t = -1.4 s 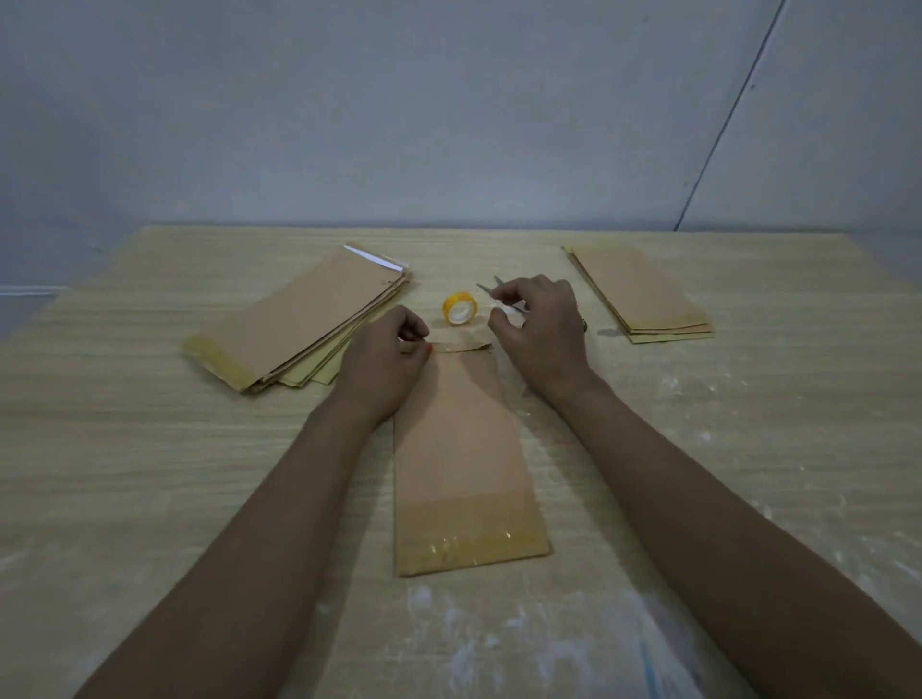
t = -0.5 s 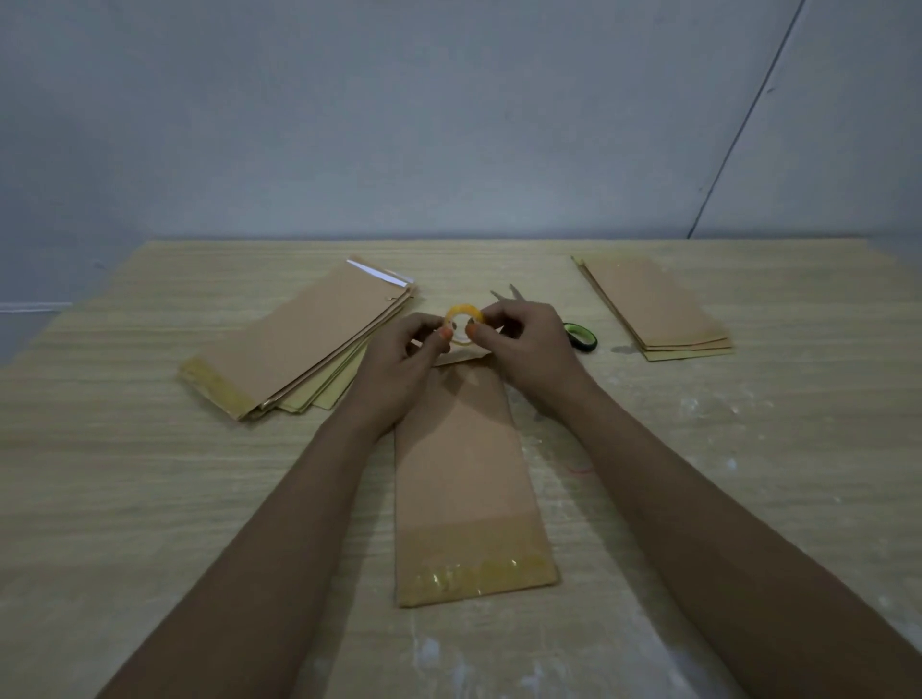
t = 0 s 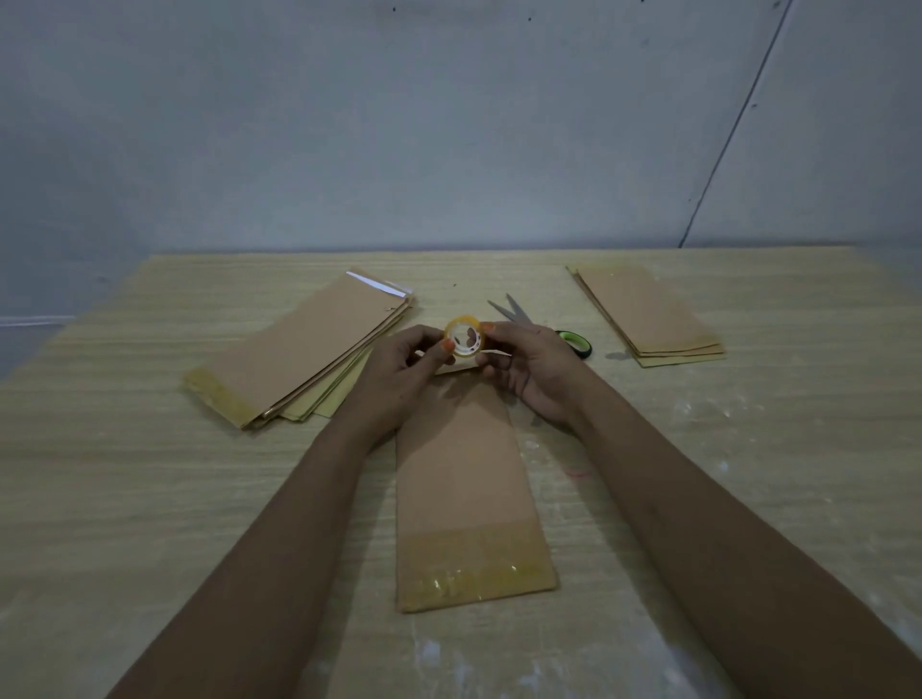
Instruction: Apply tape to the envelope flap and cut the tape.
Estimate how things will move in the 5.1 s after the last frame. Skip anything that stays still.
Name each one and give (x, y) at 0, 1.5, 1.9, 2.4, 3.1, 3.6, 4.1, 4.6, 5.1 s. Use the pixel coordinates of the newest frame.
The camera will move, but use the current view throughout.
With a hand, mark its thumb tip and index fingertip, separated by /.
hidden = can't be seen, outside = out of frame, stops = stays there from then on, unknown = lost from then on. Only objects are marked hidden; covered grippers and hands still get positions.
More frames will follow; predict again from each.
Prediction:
small yellow tape roll: (464, 336) (477, 348) (465, 343) (464, 342) (464, 347) (459, 347) (456, 355) (463, 364) (455, 355)
left hand: (452, 340)/(459, 347) (460, 348)/(467, 349) (463, 346)/(461, 350) (464, 350)/(458, 354) (468, 356)/(458, 353) (462, 350)/(452, 347) (458, 352)/(463, 350) stops
right hand: (481, 330)/(472, 332) (480, 329)/(476, 338) (480, 316)/(471, 326) (478, 326)/(476, 331) (486, 335)/(479, 339) (482, 340)/(481, 343) (493, 347)/(497, 353) (493, 350)/(504, 351) (493, 355)/(497, 341)

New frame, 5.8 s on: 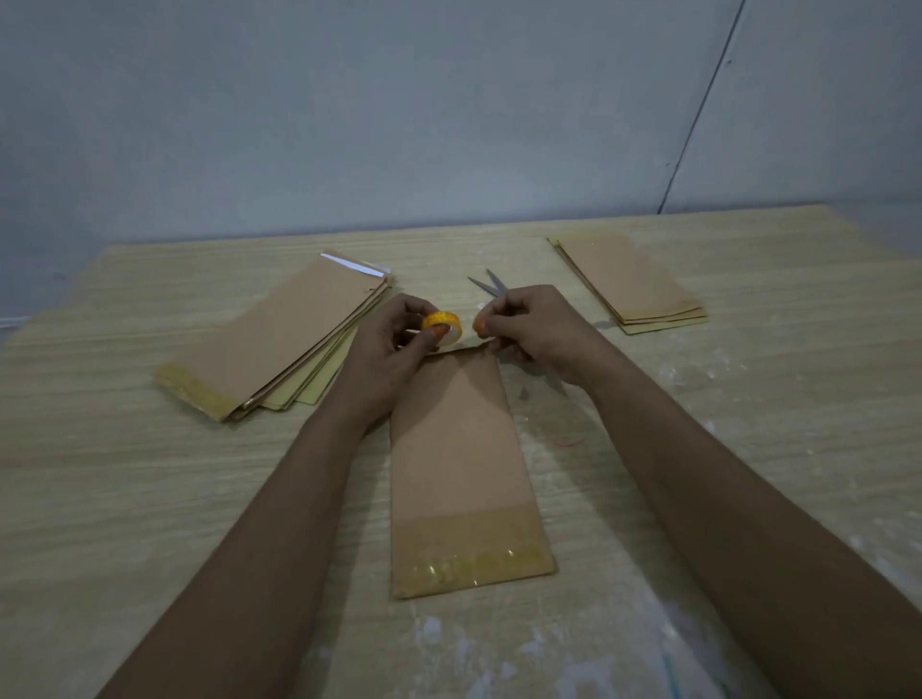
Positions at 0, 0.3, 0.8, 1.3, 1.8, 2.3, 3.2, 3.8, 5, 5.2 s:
small yellow tape roll: (442, 327) (440, 326) (450, 342) (450, 340) (450, 337) (443, 338) (444, 339) (422, 343) (421, 347) (419, 351)
brown paper envelope: (462, 460) (462, 460) (462, 460) (462, 460) (462, 460) (462, 460) (462, 460) (463, 457) (487, 443) (484, 444)
left hand: (447, 329)/(440, 321) (442, 327)/(435, 321) (449, 340)/(450, 331) (442, 339)/(448, 328) (440, 335)/(447, 323) (437, 338)/(453, 322) (437, 340)/(451, 316) (428, 346)/(427, 342) stops
right hand: (482, 326)/(481, 331) (480, 323)/(480, 321) (488, 347)/(498, 330) (488, 350)/(502, 331) (488, 350)/(501, 332) (495, 348)/(502, 333) (477, 369)/(473, 338) (460, 378)/(472, 338) (448, 378)/(450, 325) (447, 376)/(448, 331)

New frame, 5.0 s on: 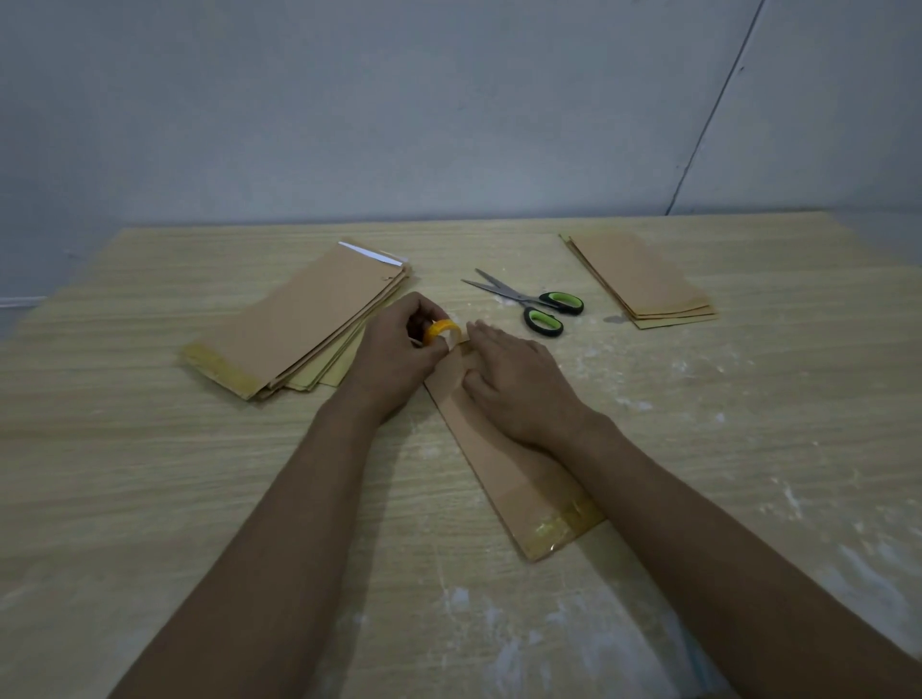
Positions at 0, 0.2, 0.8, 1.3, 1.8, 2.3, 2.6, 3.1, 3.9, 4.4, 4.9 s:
small yellow tape roll: (442, 334) (440, 338) (431, 340) (410, 338) (415, 323) (412, 326) (413, 334) (411, 332) (400, 338) (400, 345) (394, 349)
left hand: (447, 338)/(445, 328) (447, 341)/(445, 332) (434, 345)/(429, 339) (416, 342)/(419, 334) (416, 323)/(424, 312) (407, 322)/(409, 323) (408, 331)/(407, 338) (406, 336)/(405, 335) (407, 340)/(406, 330) (402, 349)/(404, 342) (395, 354)/(398, 344)
right hand: (468, 365)/(470, 315) (467, 364)/(467, 320) (469, 365)/(468, 318) (467, 366)/(464, 323) (467, 366)/(466, 322) (468, 366)/(461, 323) (466, 366)/(459, 325) (463, 371)/(453, 334) (450, 373)/(448, 339) (448, 376)/(439, 334) (449, 377)/(420, 332)

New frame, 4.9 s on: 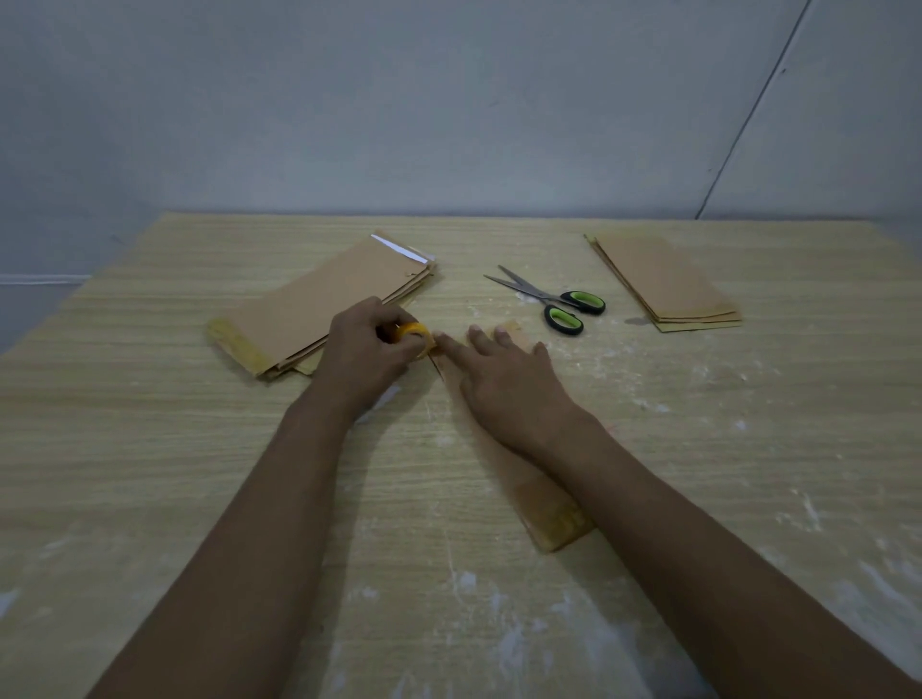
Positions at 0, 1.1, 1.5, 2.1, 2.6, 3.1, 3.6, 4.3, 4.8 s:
small yellow tape roll: (415, 339) (416, 338) (411, 341) (409, 343) (415, 343) (412, 341) (412, 344) (408, 341) (402, 306)
scissors with green and black handles: (547, 297) (547, 297) (547, 297) (547, 298) (555, 315) (523, 372) (499, 398) (479, 385) (481, 381)
left hand: (415, 344)/(419, 334) (412, 344)/(415, 338) (410, 346)/(412, 340) (405, 346)/(409, 341) (414, 344)/(416, 338) (402, 343)/(408, 328) (405, 342)/(414, 323) (403, 339)/(414, 318) (396, 306)/(400, 304)
right hand: (467, 369)/(441, 323) (463, 374)/(457, 321) (466, 367)/(455, 326) (531, 318)/(553, 297) (558, 326)/(579, 327) (523, 381)/(564, 374) (498, 398)/(520, 377) (494, 381)/(492, 377) (471, 398)/(513, 377)

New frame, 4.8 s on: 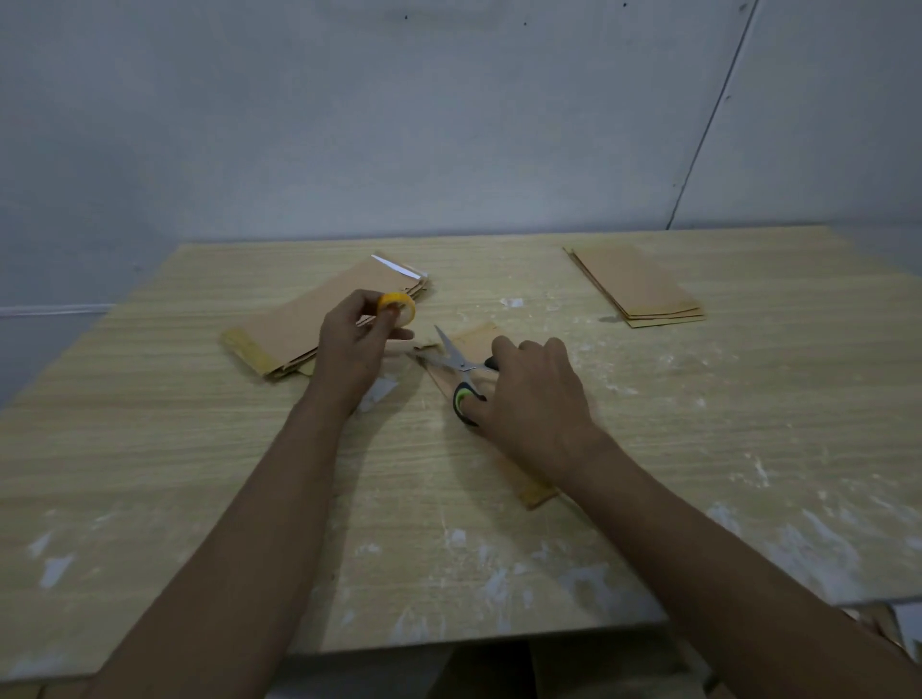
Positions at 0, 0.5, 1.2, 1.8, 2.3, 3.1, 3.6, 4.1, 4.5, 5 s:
small yellow tape roll: (396, 308) (408, 302) (475, 299) stops
brown paper envelope: (510, 405) (510, 405) (510, 405) (510, 405) (510, 405) (510, 405) (510, 405) (503, 414) (517, 404) (535, 401)
scissors with green and black handles: (467, 369) (484, 363) (532, 305) stops
left hand: (392, 310)/(395, 309) (402, 305)/(408, 304) (478, 304)/(469, 301) (474, 306)/(464, 300) (469, 307)/(459, 299) (425, 347)/(430, 318) (420, 341)/(430, 322) (434, 345)/(437, 342) (451, 322)/(451, 308) (504, 315)/(487, 300)
right hand: (458, 385)/(495, 366) (480, 380)/(526, 375) (535, 313)/(546, 313) (530, 309)/(530, 304) (499, 336)/(492, 311) (454, 356)/(441, 333) (452, 363)/(437, 335) (476, 353)/(489, 317) (510, 310)/(511, 305) (545, 293)/(534, 308)

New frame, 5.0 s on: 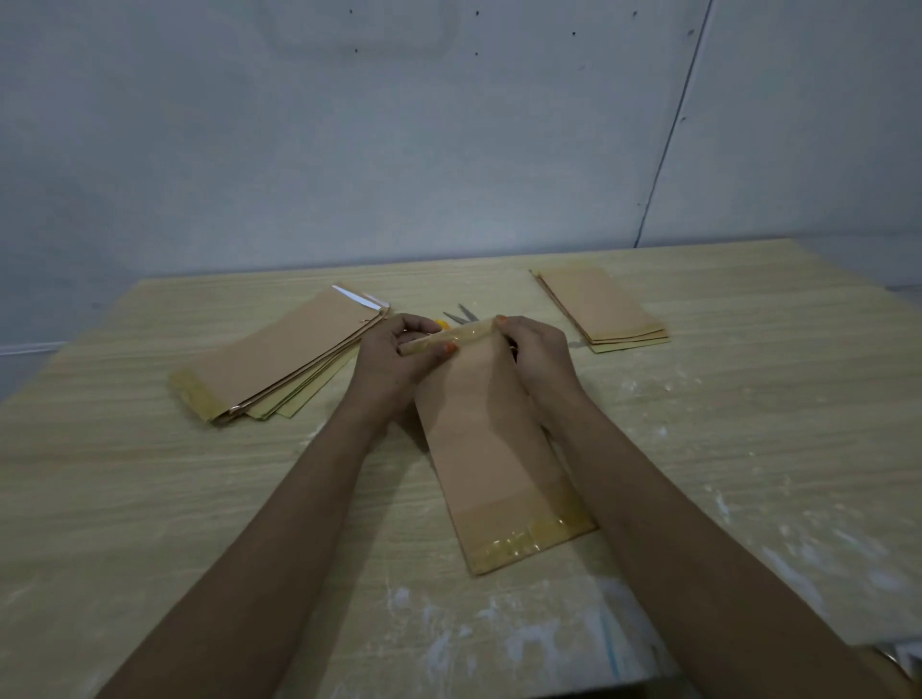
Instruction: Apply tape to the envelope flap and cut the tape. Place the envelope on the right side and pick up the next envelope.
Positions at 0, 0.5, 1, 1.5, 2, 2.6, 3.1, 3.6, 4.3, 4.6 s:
brown paper envelope: (490, 440) (538, 418) (595, 353) (614, 299) (601, 303) stops
stack of brown envelopes with white strip: (282, 352) (282, 352) (282, 352) (282, 352) (282, 352) (282, 352) (293, 343) (304, 346) (287, 347) (274, 348)
left hand: (457, 350)/(439, 334) (510, 325)/(496, 309) (564, 275)/(549, 269) (547, 270)/(533, 256) (538, 290)/(540, 276) (422, 314)/(427, 302) (317, 369)/(251, 325) (332, 374)/(261, 355) (323, 371)/(246, 363) (315, 364)/(233, 365)
right hand: (501, 324)/(489, 340) (558, 300)/(549, 302) (549, 351)/(615, 311) (572, 308)/(638, 282) (564, 303)/(629, 270) (503, 329)/(509, 336) (389, 408)/(395, 410) (373, 414)/(381, 419) (385, 410)/(392, 415) (385, 410)/(391, 414)

